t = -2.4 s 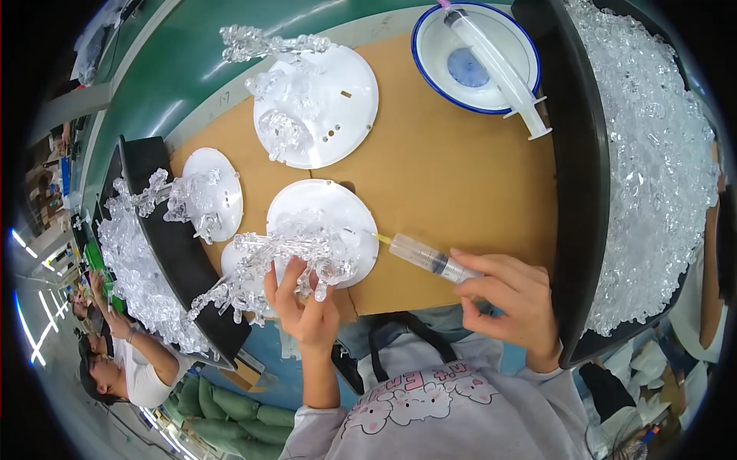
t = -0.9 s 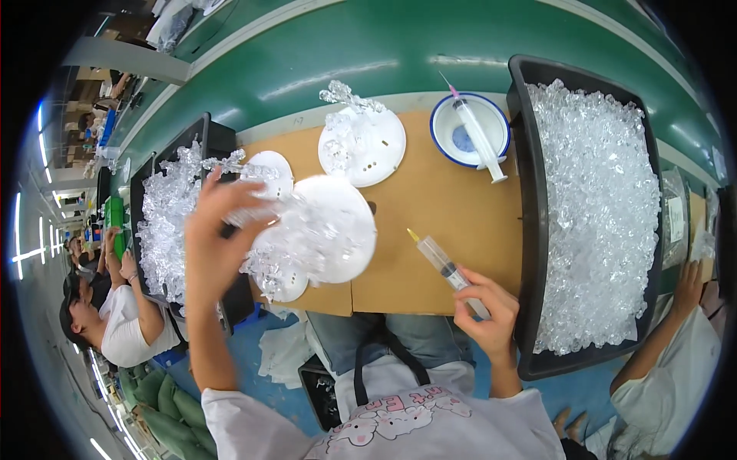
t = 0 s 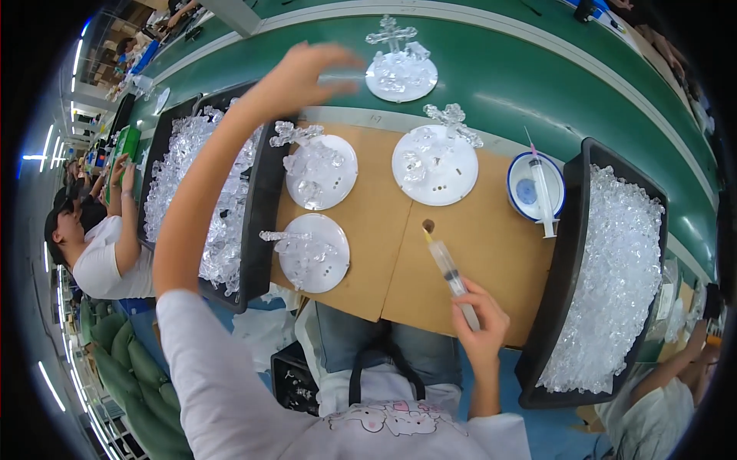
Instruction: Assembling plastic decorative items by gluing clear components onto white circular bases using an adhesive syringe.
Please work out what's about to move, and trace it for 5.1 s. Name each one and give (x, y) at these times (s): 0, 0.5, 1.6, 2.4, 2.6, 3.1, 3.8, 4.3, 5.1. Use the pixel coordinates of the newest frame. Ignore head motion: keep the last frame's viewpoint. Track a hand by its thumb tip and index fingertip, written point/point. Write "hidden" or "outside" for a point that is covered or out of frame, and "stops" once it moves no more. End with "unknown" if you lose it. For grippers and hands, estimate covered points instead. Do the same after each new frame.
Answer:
yellow-tipped glue syringe: (451, 278) (374, 215) (370, 211) (469, 266) stops
small clear plastic piece: hidden hidden hidden hidden hidden (600, 248) (389, 227) (344, 178) (333, 178)
left hand: (348, 93)/(358, 68) (316, 163)/(320, 155) (313, 160)/(324, 154) (224, 262)/(232, 250) (225, 258)/(233, 247) (224, 259)/(229, 249) (252, 206)/(260, 194) (277, 162)/(284, 149) (288, 175)/(296, 169)
right hand: (456, 306)/(458, 298) (385, 237)/(386, 230) (384, 239)/(385, 231) (576, 320)/(585, 305) (610, 282)/(623, 266) (596, 256)/(603, 242) (399, 235)/(401, 219) (356, 182)/(351, 174) (354, 193)/(339, 184)

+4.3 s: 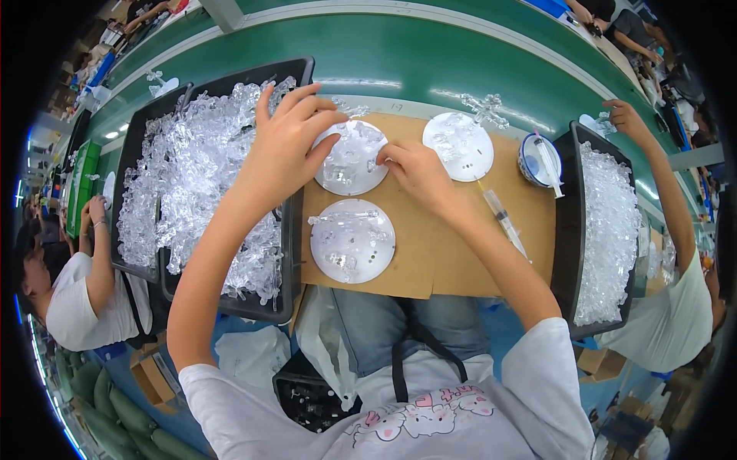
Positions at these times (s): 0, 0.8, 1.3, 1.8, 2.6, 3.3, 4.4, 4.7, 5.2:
white round base with clear cross and figures: (350, 156) (350, 156) (350, 156) (350, 156) (350, 156) (350, 156) (393, 126) (445, 57) (545, 107)
white round base with clear cross and figures: (166, 87) (166, 87) (166, 87) (166, 87) (166, 87) (166, 87) (166, 87) (166, 87) (367, 59)
yellow-tipped glue syringe: (503, 221) (503, 221) (504, 224) (504, 229) (421, 202) (418, 208) (465, 235) (473, 238) (480, 246)
left hand: (329, 138)/(341, 123) (337, 153)/(348, 146) (339, 139)/(361, 121) (350, 140)/(373, 120) (357, 169)/(370, 166) (362, 170)/(369, 169) (340, 104)/(345, 96) (403, 39)/(405, 30) (348, 37)/(354, 22)
right hand: (388, 166)/(383, 158) (387, 176)/(373, 168) (518, 265)/(521, 237) (511, 260)/(508, 241) (434, 229)/(430, 216) (431, 234)/(428, 223) (477, 263)/(475, 255) (483, 265)/(482, 257) (490, 270)/(490, 264)

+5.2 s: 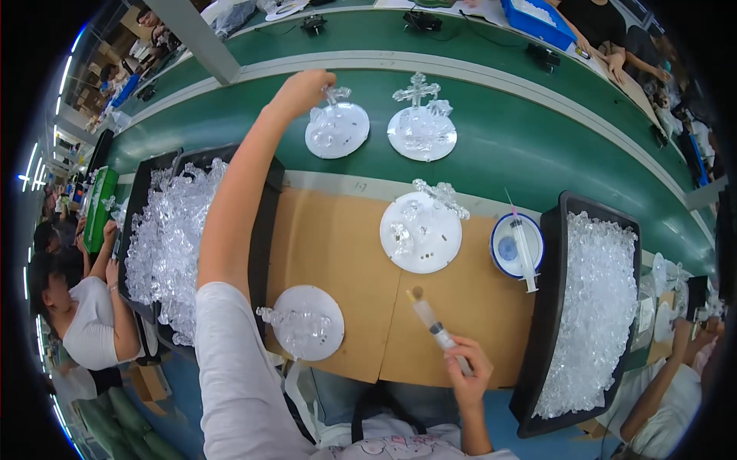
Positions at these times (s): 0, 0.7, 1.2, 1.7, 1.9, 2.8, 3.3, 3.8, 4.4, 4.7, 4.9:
white round base with clear cross and figures: (336, 128) (316, 232) stops
yellow-tipped glue syringe: (440, 333) (388, 350) (383, 351) (382, 351) (383, 350) (409, 345) (465, 324) stops
small clear plastic piece: hidden hidden hidden hidden hidden hidden hidden (568, 318) (412, 390) (323, 367) (317, 340)
left hand: (326, 98)/(332, 80) (295, 272)/(307, 248) (304, 337)/(310, 327) (302, 338)/(307, 327) (300, 337)/(306, 326) (302, 336)/(305, 325) (283, 327)/(305, 301) (294, 315)/(309, 305) (335, 410)/(327, 383) (327, 372)/(320, 358) (318, 345)/(317, 334)
right hand: (452, 356)/(451, 351) (406, 366)/(403, 361) (401, 367)/(398, 363) (401, 368)/(398, 363) (401, 367)/(399, 361) (424, 365)/(422, 358) (536, 376)/(544, 364) (568, 325)/(573, 319) (421, 397)/(420, 382) (363, 384)/(362, 368) (436, 375)/(441, 358)

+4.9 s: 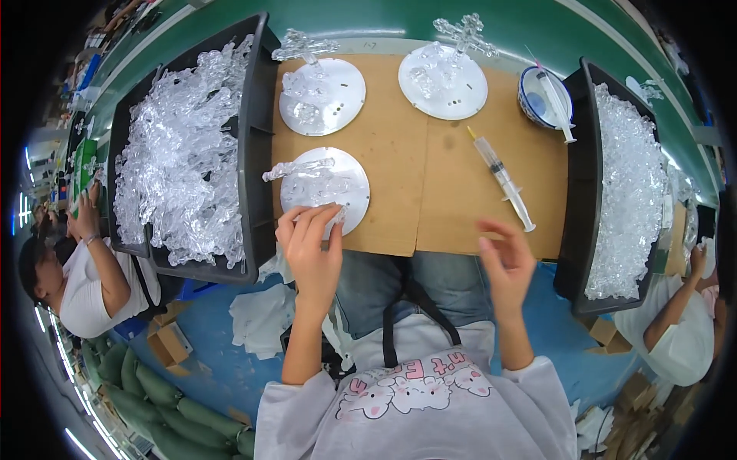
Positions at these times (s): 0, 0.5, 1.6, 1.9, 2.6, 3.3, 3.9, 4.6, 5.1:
white round base with clear cross and figures: (324, 191) (324, 191) (324, 191) (324, 191) (324, 191) (324, 191) (334, 188) (431, 82) outside
yellow-tipped glue syringe: (502, 178) (505, 178) (406, 247) (406, 248) (402, 255) (498, 213) (512, 193) (532, 184) (521, 190)
small clear plastic piece: (339, 214) (340, 206) (345, 210) (345, 209) (346, 210) (355, 205) hidden hidden hidden
left hand: (339, 225)/(337, 208) (338, 219)/(331, 208) (331, 226)/(336, 209) (330, 227)/(336, 210) (330, 227)/(336, 210) (286, 200)/(292, 170) (282, 167)/(287, 151) (294, 38)/(298, 19) outside
right hand: (480, 243)/(484, 222) (508, 217)/(516, 189) (426, 272)/(420, 264) (427, 274)/(422, 266) (424, 280)/(420, 274) (503, 245)/(504, 237) (519, 220)/(520, 213) (532, 210)/(535, 198) (527, 215)/(530, 205)

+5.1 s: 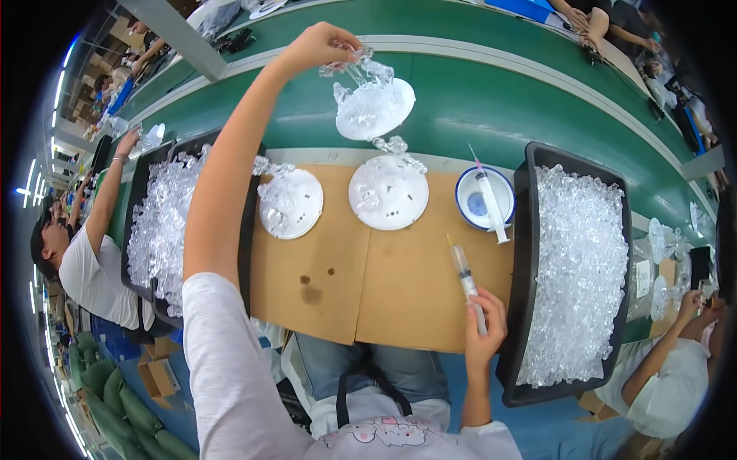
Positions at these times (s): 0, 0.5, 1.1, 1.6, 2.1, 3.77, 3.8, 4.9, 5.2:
white round base with clear cross and figures: (373, 105) (356, 106) (344, 140) (344, 140) (344, 140) (344, 140) (344, 140) (344, 140) hidden
white round base with clear cross and figures: (388, 191) (388, 191) (388, 191) (399, 181) (394, 220) (369, 226) stops
white round base with clear cross and figures: (289, 202) (289, 202) (292, 233) (291, 253) (291, 253) (291, 253) (291, 253) (292, 257) (294, 274)
white round base with clear cross and figures: (151, 138) (151, 138) (151, 138) (151, 138) (151, 138) (239, 108) (240, 106) (324, 174) (324, 174)
tall clear plastic figurine: hidden hidden hidden hidden hidden hidden hidden (300, 250) (342, 272)
left hand: (352, 59)/(358, 50) (353, 72)/(357, 65) (273, 206)/(283, 189) (191, 229)/(184, 212) (205, 207)/(190, 189) (292, 330)/(294, 321) (293, 329)/(295, 320) (306, 286)/(294, 270) (305, 305)/(297, 289)
right hand: (471, 307)/(474, 297) (472, 306)/(474, 298) (476, 312)/(486, 299) (412, 138)/(419, 114) (400, 190)/(398, 160) (227, 91)/(225, 95) (230, 91)/(229, 94) (301, 229)/(284, 243) (335, 269)/(338, 252)

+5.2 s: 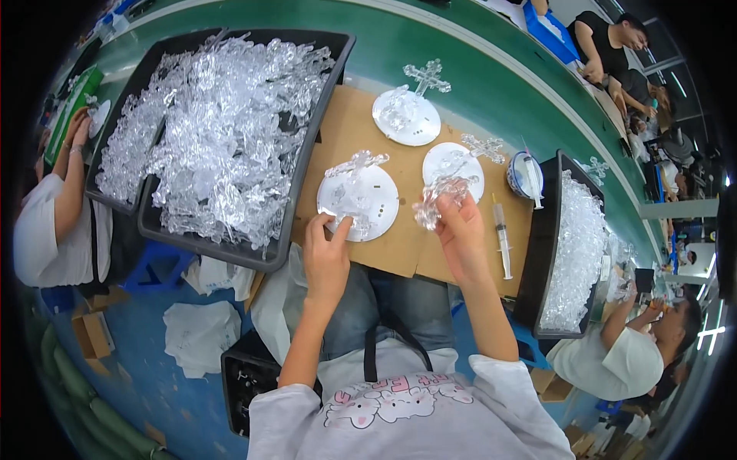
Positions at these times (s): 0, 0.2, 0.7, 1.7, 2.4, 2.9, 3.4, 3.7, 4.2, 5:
white round base with clear cross and figures: (358, 200) (358, 198) (357, 202) (358, 202) (361, 201) (361, 202) (363, 211) (363, 217) (366, 216) (343, 223)
tall clear plastic figurine: (441, 200) (427, 190) (410, 178) (400, 187) (407, 183) (402, 190) (414, 190) (413, 195) (413, 205) (391, 213)
left hand: (347, 239)/(347, 219) (362, 237)/(355, 215) (369, 242)/(359, 215) (364, 238)/(359, 212) (363, 234)/(360, 211) (364, 231)/(361, 213) (367, 242)/(370, 220) (363, 252)/(367, 228) (364, 251)/(371, 230) (335, 282)/(326, 259)
right hand: (441, 195)/(434, 182) (424, 189)/(424, 172) (405, 174)/(408, 177) (388, 193)/(394, 178) (394, 189)/(399, 180) (393, 194)/(396, 183) (402, 191)/(405, 184) (406, 190)/(407, 196) (401, 206)/(406, 202) (400, 230)/(405, 207)

